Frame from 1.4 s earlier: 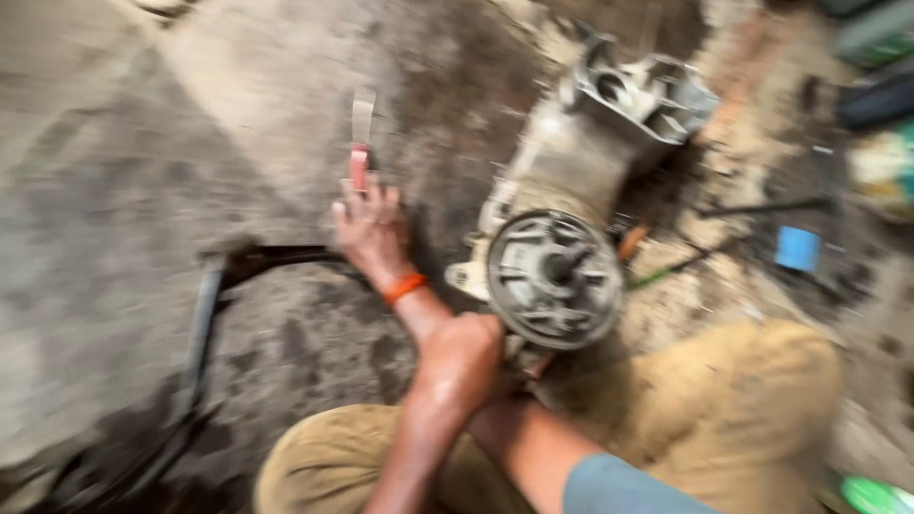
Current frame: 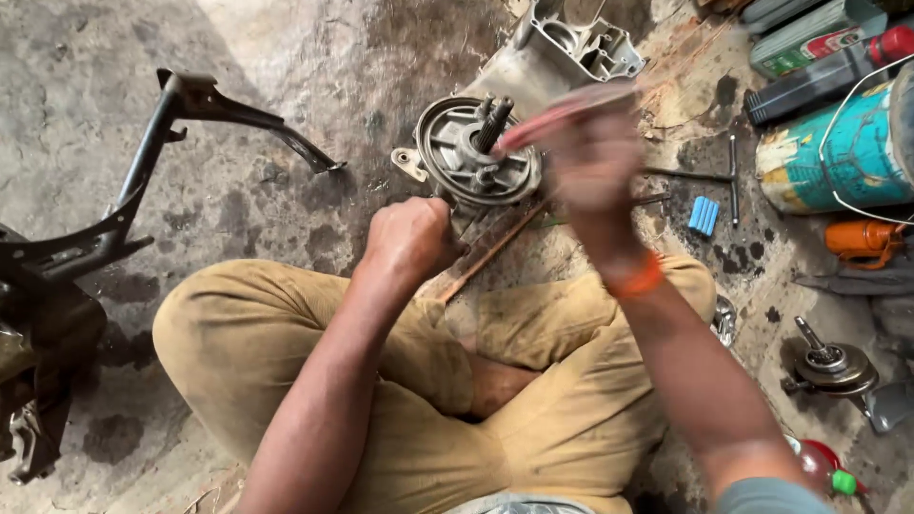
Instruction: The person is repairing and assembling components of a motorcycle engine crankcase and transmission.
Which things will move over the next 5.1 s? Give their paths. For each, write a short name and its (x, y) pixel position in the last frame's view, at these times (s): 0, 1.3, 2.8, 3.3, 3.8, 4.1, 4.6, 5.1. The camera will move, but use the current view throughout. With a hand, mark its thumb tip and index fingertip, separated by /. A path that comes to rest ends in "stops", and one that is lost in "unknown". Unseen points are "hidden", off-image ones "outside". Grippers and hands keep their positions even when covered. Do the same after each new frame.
silver engine crankcase: (517, 103) (511, 122) (519, 124) (517, 125) (518, 136) (515, 132) (507, 123) (523, 119)
red-handled screwdriver: (564, 117) (668, 87) (528, 250) stops
left hand: (456, 237)/(436, 232) (480, 254)/(413, 238) (467, 208)/(457, 174) (444, 163)/(415, 142) (449, 172)/(426, 156) (443, 165)/(424, 144) (438, 152)/(419, 130) (441, 161)/(419, 136)
right hand: (600, 102)/(614, 79) (549, 122)/(556, 111) (482, 291)/(486, 241) (461, 243)/(441, 248) (437, 234)/(421, 241) (447, 232)/(429, 225) (458, 243)/(440, 244) (465, 244)/(445, 248)

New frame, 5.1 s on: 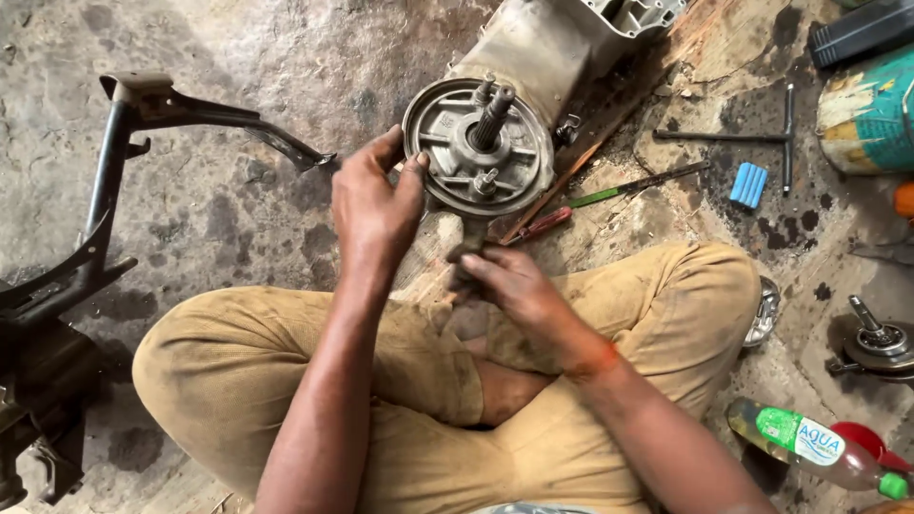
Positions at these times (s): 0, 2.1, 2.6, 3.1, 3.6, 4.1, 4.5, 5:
silver engine crankcase: (520, 89) (519, 92) (519, 92) (519, 92) (519, 92) (546, 70) (539, 84) (539, 84)
orange oil can: (905, 198) (905, 198) (905, 198) (905, 198) (892, 223) (870, 261) (678, 327) (703, 350)
right hand: (454, 254)/(434, 256) (531, 299)/(509, 295) outside (845, 210)/(831, 211) (741, 149)/(721, 155) outside/(892, 282) (850, 379)/(788, 358) (807, 392)/(769, 397)

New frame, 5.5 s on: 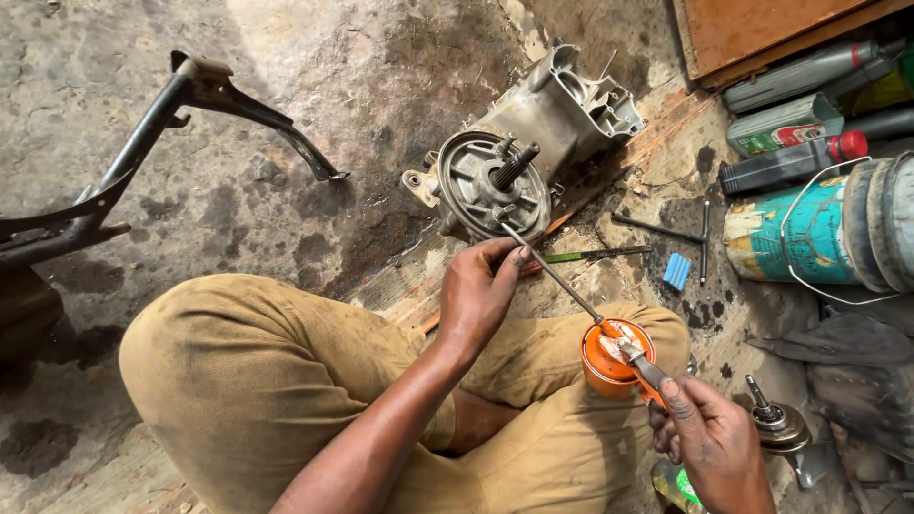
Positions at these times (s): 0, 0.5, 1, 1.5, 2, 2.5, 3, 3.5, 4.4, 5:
orange oil can: (617, 357) (617, 357) (612, 358) (612, 358) (712, 342) (726, 329) (736, 362) (730, 371) (727, 372) (736, 369)
left hand: (522, 252)/(524, 244) (523, 251)/(525, 247) (521, 250)/(524, 250) (519, 249)/(524, 250) (505, 254)/(496, 234) (508, 267)/(480, 195) (546, 304)/(510, 236) (479, 261)/(507, 209) (512, 261)/(492, 203) (509, 248)/(491, 225)
right hand: (667, 385)/(655, 401) (670, 385)/(656, 404) (675, 382)/(656, 401) (671, 385)/(652, 398) (832, 380)/(782, 376) (749, 342)/(741, 351) (741, 378)/(738, 371) (734, 389)/(726, 385) (712, 381)/(712, 373) (709, 376)/(712, 368)

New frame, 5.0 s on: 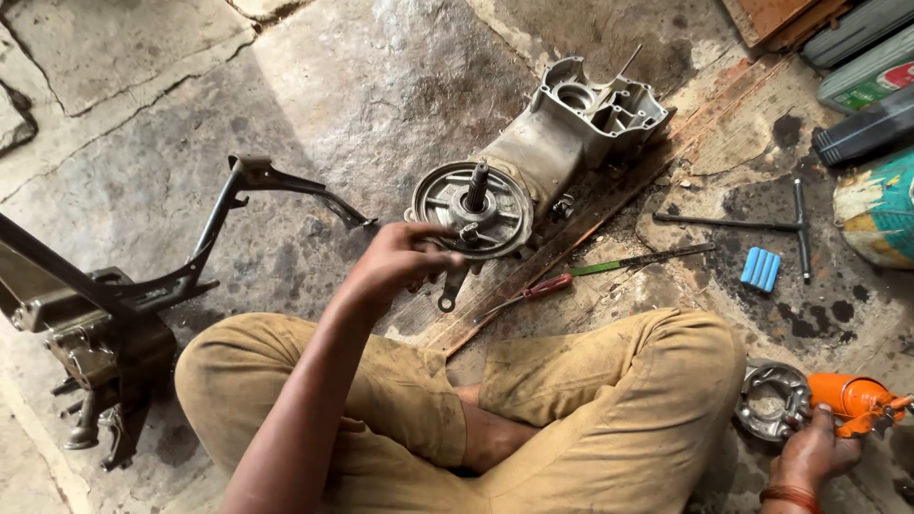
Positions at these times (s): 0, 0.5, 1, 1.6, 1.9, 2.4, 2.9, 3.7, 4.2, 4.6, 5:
left hand: (458, 268)/(452, 249) (473, 274)/(480, 222) (517, 328)/(469, 251) (434, 194)/(414, 179) (436, 199)/(438, 202) (424, 196)/(429, 199) (435, 198)/(429, 204) (434, 202)/(427, 207) (431, 202)/(421, 210) (436, 207)/(431, 210) (432, 202)/(438, 203)
right hand: (821, 410)/(827, 399) (818, 412)/(829, 403) (870, 368)/(867, 357) (470, 293)/(466, 292) (444, 267)/(435, 269) (435, 271)/(434, 273) (439, 271)/(437, 273) (455, 328)/(454, 311) (435, 280)/(434, 275) (471, 305)/(463, 298) (454, 276)/(440, 273)

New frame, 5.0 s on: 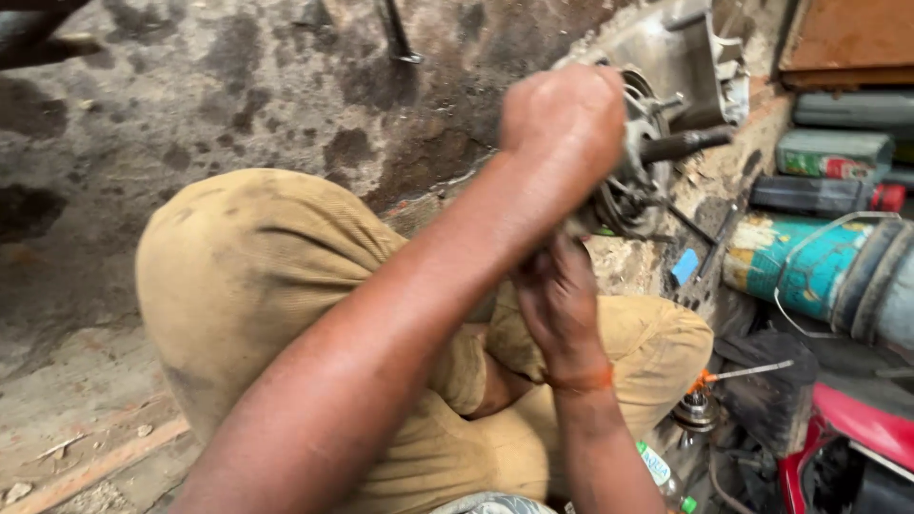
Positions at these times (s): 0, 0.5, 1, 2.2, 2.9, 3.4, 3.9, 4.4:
silver engine crankcase: (643, 107) (670, 116) (685, 121) (717, 120) (752, 112) (786, 107) (787, 110) (757, 115)
left hand: (595, 111)/(590, 113) (600, 145)/(579, 122) (604, 147)/(569, 138) (637, 156)/(600, 132) (608, 123)/(594, 155) (641, 122)/(613, 169) (674, 35)/outside (542, 121)/(555, 146)
right hand: (561, 223)/(535, 205) (581, 262)/(559, 252) (585, 271)/(566, 266) (584, 280)/(569, 269) (632, 257)/(620, 277) (688, 279)/(669, 300) (731, 258)/(708, 291) (668, 248)/(653, 291)

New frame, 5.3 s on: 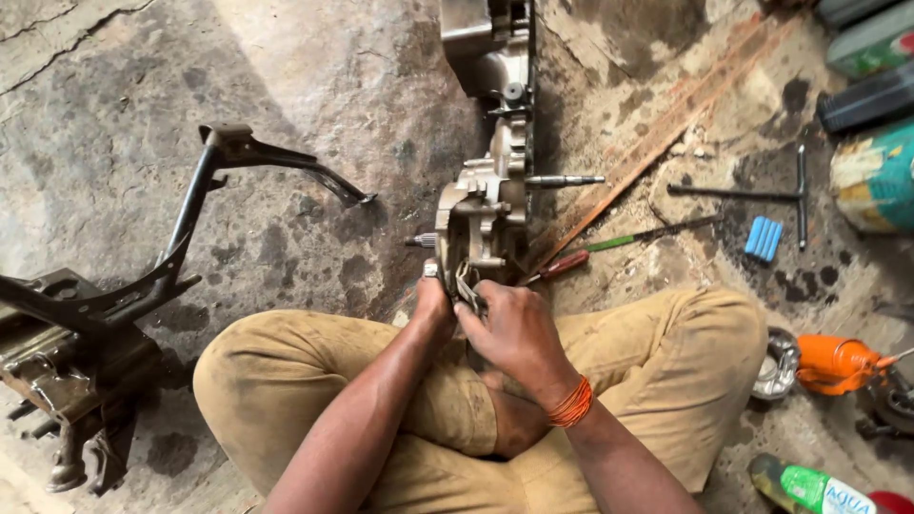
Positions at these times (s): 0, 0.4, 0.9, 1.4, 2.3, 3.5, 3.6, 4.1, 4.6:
silver engine crankcase: (493, 157) (490, 155) (488, 149) (483, 154) (474, 155) (457, 160) stops
orange oil can: (837, 363) (837, 363) (837, 363) (837, 363) (837, 363) (857, 350) (841, 320) (604, 290) (571, 294)
left hand: (433, 257)/(456, 263) (438, 258)/(457, 264) (415, 242)/(400, 236) (404, 196)/(394, 199) (391, 175)/(389, 178) (393, 225)/(382, 213) (411, 243)/(403, 232) (487, 281)/(502, 278) (480, 267)/(492, 275)
right hand: (461, 306)/(480, 303) (482, 315)/(489, 285) (479, 300)/(491, 282) (464, 302)/(477, 285) (803, 378)/(845, 388) (908, 386)/(888, 385) outside (657, 267)/(662, 275) (590, 279)/(631, 294)

